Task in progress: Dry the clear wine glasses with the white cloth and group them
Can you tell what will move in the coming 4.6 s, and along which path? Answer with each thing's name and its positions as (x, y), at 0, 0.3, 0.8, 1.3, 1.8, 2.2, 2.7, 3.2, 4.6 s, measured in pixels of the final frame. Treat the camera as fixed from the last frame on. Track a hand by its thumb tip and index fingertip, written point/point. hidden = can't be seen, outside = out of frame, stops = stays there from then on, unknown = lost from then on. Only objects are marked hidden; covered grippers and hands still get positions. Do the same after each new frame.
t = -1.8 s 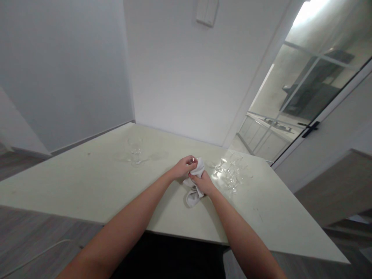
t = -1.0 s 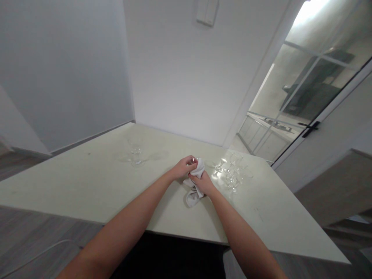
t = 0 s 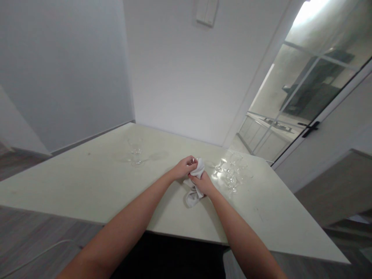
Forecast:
left hand: (198, 165)/(197, 165) (198, 165)/(197, 165) (198, 165)/(197, 165) (198, 165)/(197, 165) (198, 165)/(197, 165) (198, 165)/(197, 165) (198, 165)/(197, 165) (198, 165)/(199, 157) (194, 164)/(199, 161)

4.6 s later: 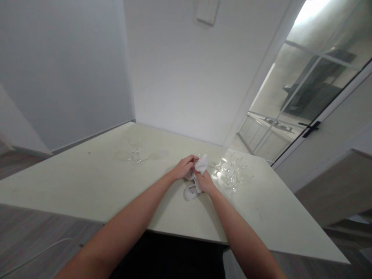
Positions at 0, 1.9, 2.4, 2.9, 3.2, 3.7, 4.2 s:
white cloth: (197, 177) hidden hidden (191, 187) (191, 183) stops
clear wine glass: (192, 170) (221, 172) (222, 174) hidden hidden hidden hidden
left hand: (194, 163)/(199, 160) (231, 185)/(218, 180) (232, 188)/(220, 180) (206, 160)/(203, 155) (165, 146)/(168, 149) (135, 151)/(156, 146) (124, 152)/(148, 146)

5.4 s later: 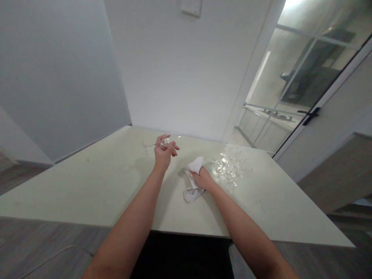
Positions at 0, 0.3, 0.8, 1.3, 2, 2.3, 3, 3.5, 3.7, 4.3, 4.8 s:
white cloth: (193, 181) (194, 182) (196, 180) (197, 175) (198, 168) (198, 162) (200, 164) stops
clear wine glass: (164, 144) (194, 162) (195, 168) (195, 166) (194, 163) (193, 165) (194, 166) stops
left hand: (174, 142)/(169, 136) (199, 166)/(200, 152) (199, 168)/(206, 156) (196, 162)/(199, 158) (197, 161)/(194, 152) (197, 165)/(194, 156) (198, 170)/(198, 160) stops
right hand: (191, 171)/(189, 167) (204, 159)/(195, 160) (207, 157)/(199, 158) unknown

